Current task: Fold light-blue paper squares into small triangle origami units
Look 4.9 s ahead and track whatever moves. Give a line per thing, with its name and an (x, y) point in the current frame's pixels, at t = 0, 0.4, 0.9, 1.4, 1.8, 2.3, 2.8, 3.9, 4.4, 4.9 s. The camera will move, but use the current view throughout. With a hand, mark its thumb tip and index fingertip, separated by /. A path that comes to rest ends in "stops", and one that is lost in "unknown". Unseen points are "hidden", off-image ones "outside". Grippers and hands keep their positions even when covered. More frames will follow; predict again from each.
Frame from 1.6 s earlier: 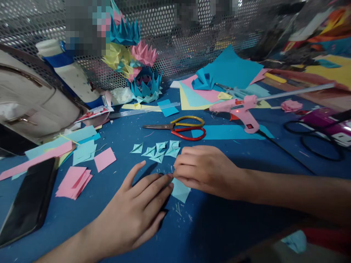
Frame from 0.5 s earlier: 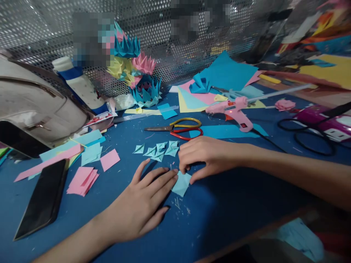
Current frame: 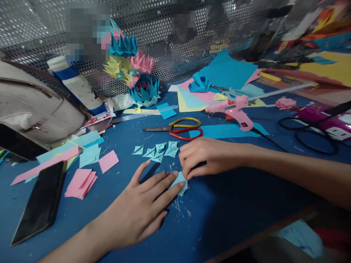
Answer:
left hand: (168, 208)/(184, 186) (182, 225)/(190, 191) (183, 220)/(189, 186) (179, 217)/(188, 188) (180, 216)/(190, 188) (180, 213)/(190, 188) (181, 215)/(188, 187) (178, 213)/(189, 188) (179, 214)/(188, 185) (180, 217)/(189, 189)
right hand: (186, 178)/(187, 182) (184, 177)/(185, 176) (183, 177)/(186, 175) (189, 175)/(187, 178) (202, 187)/(190, 187) (184, 175)/(186, 174) (183, 176)/(187, 176) (184, 172)/(184, 177) (186, 175)/(186, 177) (191, 174)/(183, 173)

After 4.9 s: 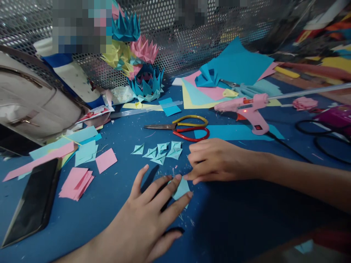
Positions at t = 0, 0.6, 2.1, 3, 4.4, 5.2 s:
small light-blue origami paper: (182, 190) (182, 192) (168, 206) (169, 200) (170, 204) (171, 210)
left hand: (182, 228)/(193, 197) (177, 210)/(183, 199) (150, 246)/(168, 221) (181, 258)/(180, 209) (175, 254)/(180, 212) (171, 242)/(171, 206)
right hand: (196, 182)/(186, 178) (185, 180)/(181, 174) (178, 194)/(179, 195) (175, 197)/(176, 198) (175, 196)/(174, 197) (173, 199)/(173, 200)

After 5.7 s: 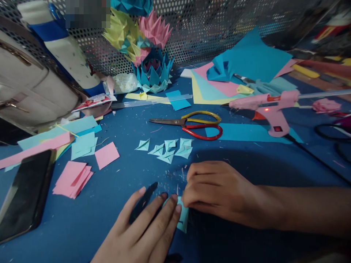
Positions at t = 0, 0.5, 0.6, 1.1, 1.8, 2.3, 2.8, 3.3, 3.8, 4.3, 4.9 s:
small light-blue origami paper: (182, 214) (182, 214) (181, 214) (183, 216) (184, 218) (184, 220) (188, 224) (192, 225) (186, 220) stops
left hand: (181, 251)/(180, 211) (183, 255)/(180, 211) (182, 253)/(181, 211) (178, 253)/(183, 224) (175, 251)/(182, 221) (176, 198)/(177, 202) (187, 200)/(181, 206) (185, 235)/(187, 216) (172, 227)/(177, 209) (170, 235)/(175, 220) (176, 257)/(182, 231)
right hand: (189, 203)/(188, 206) (192, 205)/(188, 206) (193, 205)/(188, 205) (181, 206)/(180, 197) (194, 194)/(185, 199) (185, 208)/(184, 198) (200, 224)/(201, 208) (202, 223)/(194, 209) (199, 223)/(195, 210) (199, 220)/(197, 211) (202, 226)/(194, 209)

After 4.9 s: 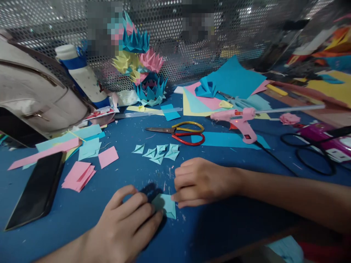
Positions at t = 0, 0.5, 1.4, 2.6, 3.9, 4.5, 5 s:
small light-blue origami paper: (166, 205) (167, 201) (161, 196) (161, 194) (161, 196) stops
left hand: (154, 225)/(164, 215) (151, 213)/(162, 206) (144, 189)/(160, 185) (153, 181)/(161, 186) (152, 181)/(150, 184) (154, 182)/(154, 187) (156, 184)/(159, 187)
right hand: (179, 209)/(176, 199) (178, 204)/(177, 197) (176, 206)/(166, 199) (177, 202)/(165, 197) (177, 201)/(165, 198) (175, 202)/(164, 199) (173, 197)/(164, 196)

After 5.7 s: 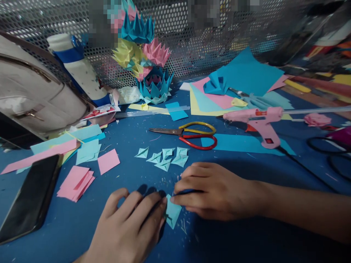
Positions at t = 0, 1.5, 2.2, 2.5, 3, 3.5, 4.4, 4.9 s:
small light-blue origami paper: (173, 211) (170, 211) (171, 209) (172, 207) (174, 208) (174, 207) (169, 204) (174, 206)
left hand: (164, 209)/(167, 203) (163, 202)/(167, 197) (167, 201)/(167, 197) (168, 202)/(166, 200) (167, 201)/(168, 207) (165, 202)/(168, 207) (169, 230)/(179, 216) (164, 226)/(173, 214)
right hand: (189, 210)/(173, 201) (179, 213)/(174, 198) (176, 205)/(179, 203) (177, 199)/(183, 198) (179, 201)/(184, 200) (183, 200)/(177, 201) (184, 207)/(181, 205) (182, 204)/(188, 201)

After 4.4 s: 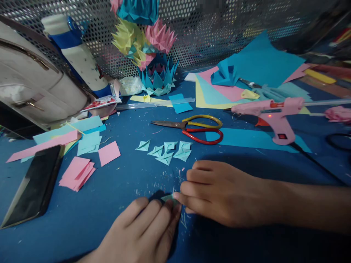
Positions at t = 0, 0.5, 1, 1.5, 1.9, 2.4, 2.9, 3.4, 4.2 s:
small light-blue origami paper: (170, 199) (175, 200) (175, 199) (177, 207) (177, 207) (177, 204) (177, 202) stops
left hand: (169, 224)/(180, 211) (164, 220)/(174, 208) (164, 190)/(165, 195) (169, 197)/(171, 205) (173, 209)/(169, 212) (168, 197)/(170, 205) (162, 214)/(175, 202) (167, 209)/(175, 202) (169, 209)/(174, 204)
right hand: (186, 203)/(182, 199) (183, 199)/(189, 196) (180, 190)/(182, 191) (180, 199)/(182, 200) (181, 211)/(185, 200) (178, 197)/(183, 196) (182, 195)/(184, 197) (179, 197)/(181, 196) (177, 197)/(177, 194)

